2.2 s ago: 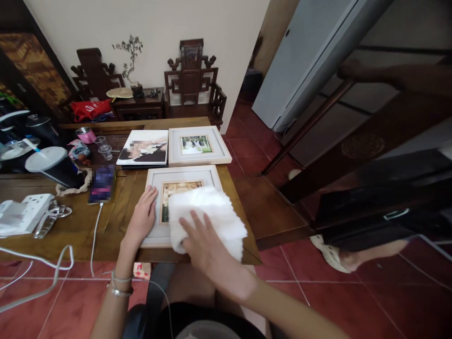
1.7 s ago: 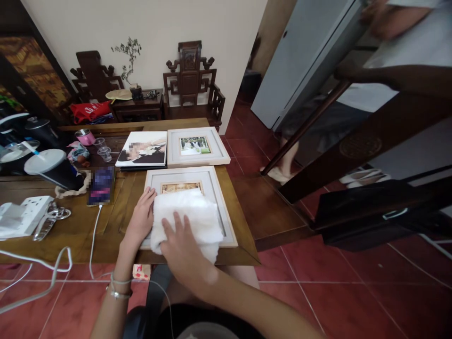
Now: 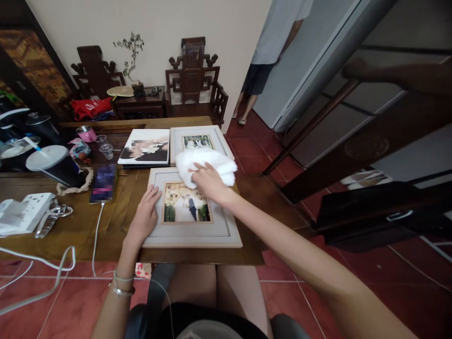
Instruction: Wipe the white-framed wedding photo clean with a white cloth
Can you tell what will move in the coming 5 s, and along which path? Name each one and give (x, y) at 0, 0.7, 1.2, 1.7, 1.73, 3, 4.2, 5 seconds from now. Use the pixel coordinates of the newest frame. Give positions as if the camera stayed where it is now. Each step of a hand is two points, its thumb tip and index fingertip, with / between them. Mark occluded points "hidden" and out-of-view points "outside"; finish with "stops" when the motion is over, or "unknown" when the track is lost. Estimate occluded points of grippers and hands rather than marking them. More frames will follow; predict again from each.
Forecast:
white fluffy cloth: (205, 168) (238, 201) (240, 213) (219, 163) (215, 165) (216, 194) (222, 229) (219, 229)
right hand: (202, 181)/(194, 179) (235, 216)/(219, 216) (238, 244)/(222, 245) (217, 187)/(204, 186) (212, 187)/(201, 185) (204, 221)/(196, 215) (223, 252)/(203, 258) (207, 260)/(196, 255)

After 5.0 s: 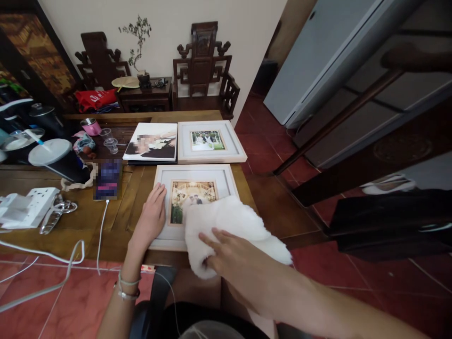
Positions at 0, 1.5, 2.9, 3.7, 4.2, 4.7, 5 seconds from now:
white fluffy cloth: (232, 235) (187, 185) (203, 227) (222, 161) (234, 168) (248, 232) (227, 170)
left hand: (162, 204)/(170, 190) (166, 200)/(164, 182) (164, 201)/(171, 189) (165, 202)/(171, 193) (165, 201)/(170, 191) (158, 205)/(172, 193) (158, 205)/(173, 194)
right hand: (218, 269)/(206, 263) (167, 206)/(160, 199) (180, 254)/(178, 250) (206, 181)/(194, 181) (223, 183)/(214, 184) (267, 251)/(236, 253) (224, 191)/(211, 188)

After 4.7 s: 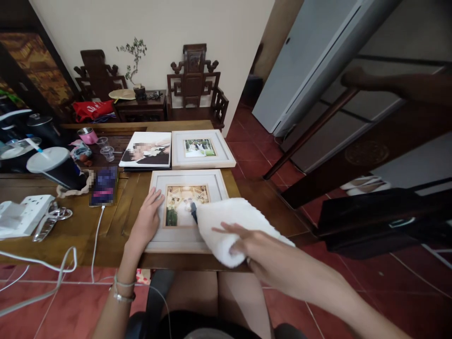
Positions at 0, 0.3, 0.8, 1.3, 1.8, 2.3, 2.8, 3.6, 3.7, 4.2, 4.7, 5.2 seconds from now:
white fluffy cloth: (238, 231) (218, 175) (221, 231) (212, 181) (214, 211) (216, 213) (183, 182) (184, 203) (185, 219) (200, 234) (185, 239) (237, 236)
left hand: (154, 210)/(168, 198) (154, 209)/(168, 199) (158, 204)/(166, 192) (160, 205)/(166, 193) (161, 206)/(168, 194) (161, 205)/(167, 193) (162, 202)/(158, 183) (156, 203)/(161, 185) (158, 202)/(163, 187) (162, 201)/(166, 193) (162, 201)/(166, 192) (167, 206)/(169, 196)
right hand: (255, 248)/(228, 251) (216, 194)/(204, 192) (228, 259)/(203, 256) (205, 200)/(197, 200) (208, 230)/(194, 228) (207, 240)/(194, 238) (171, 200)/(163, 195) (165, 227)/(160, 228) (172, 245)/(165, 245) (182, 263)/(177, 261) (152, 265)/(153, 256) (210, 258)/(200, 258)

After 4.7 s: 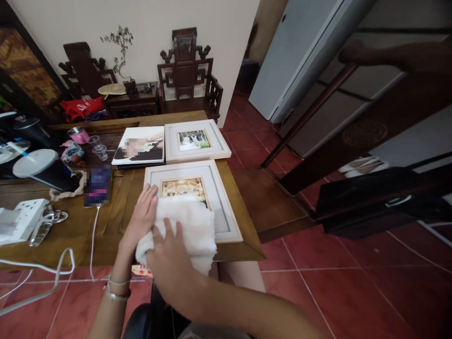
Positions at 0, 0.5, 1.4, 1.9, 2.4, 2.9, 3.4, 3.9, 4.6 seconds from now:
white fluffy cloth: (180, 234) (232, 227) (235, 187) (239, 199) (167, 164) (229, 165) (235, 186) (239, 195) (230, 183)
left hand: (155, 198)/(159, 188) (161, 203)/(163, 192) (160, 200)/(165, 191) (161, 200)/(164, 189) stops
right hand: (148, 262)/(149, 252) (204, 250)/(196, 251) (240, 213)/(224, 216) (248, 223)/(225, 224) (161, 180)/(158, 182) (221, 180)/(213, 183) (238, 206)/(221, 208) (237, 222)/(220, 220) (226, 209)/(212, 207)

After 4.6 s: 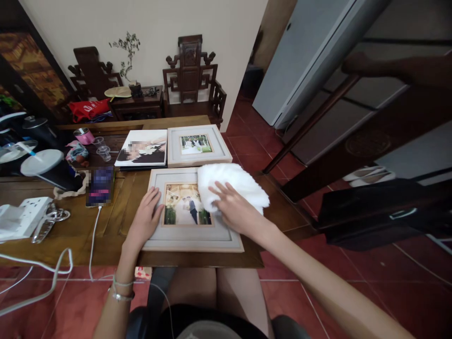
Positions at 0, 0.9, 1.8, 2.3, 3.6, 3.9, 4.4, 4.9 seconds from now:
white fluffy cloth: (231, 188) (241, 201) (229, 222) (215, 171) (216, 225) (206, 182) (208, 226) (194, 174)
right hand: (226, 214)/(212, 211) (231, 224)/(222, 226) (222, 254)/(208, 247) (203, 189)/(197, 185) (204, 254)/(190, 249) (196, 200)/(187, 198) (195, 256)/(183, 253) (180, 198)/(176, 196)

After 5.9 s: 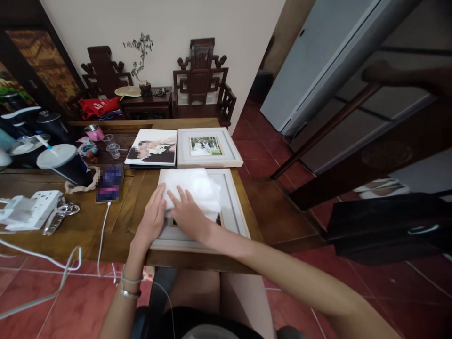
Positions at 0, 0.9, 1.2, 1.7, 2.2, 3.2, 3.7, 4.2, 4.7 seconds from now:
white fluffy cloth: (191, 194) (220, 224) (244, 230) (253, 228) (215, 163) (262, 227) (250, 198) (238, 190) (242, 225)
left hand: (164, 199)/(166, 184) (166, 203)/(171, 192) stops
right hand: (173, 218)/(169, 215) (209, 254)/(197, 250) (223, 257)/(205, 251) (245, 257)/(229, 256) (204, 185)/(191, 186) (259, 249)/(239, 251) (240, 225)/(228, 223) (231, 206)/(216, 203) (217, 253)/(210, 247)

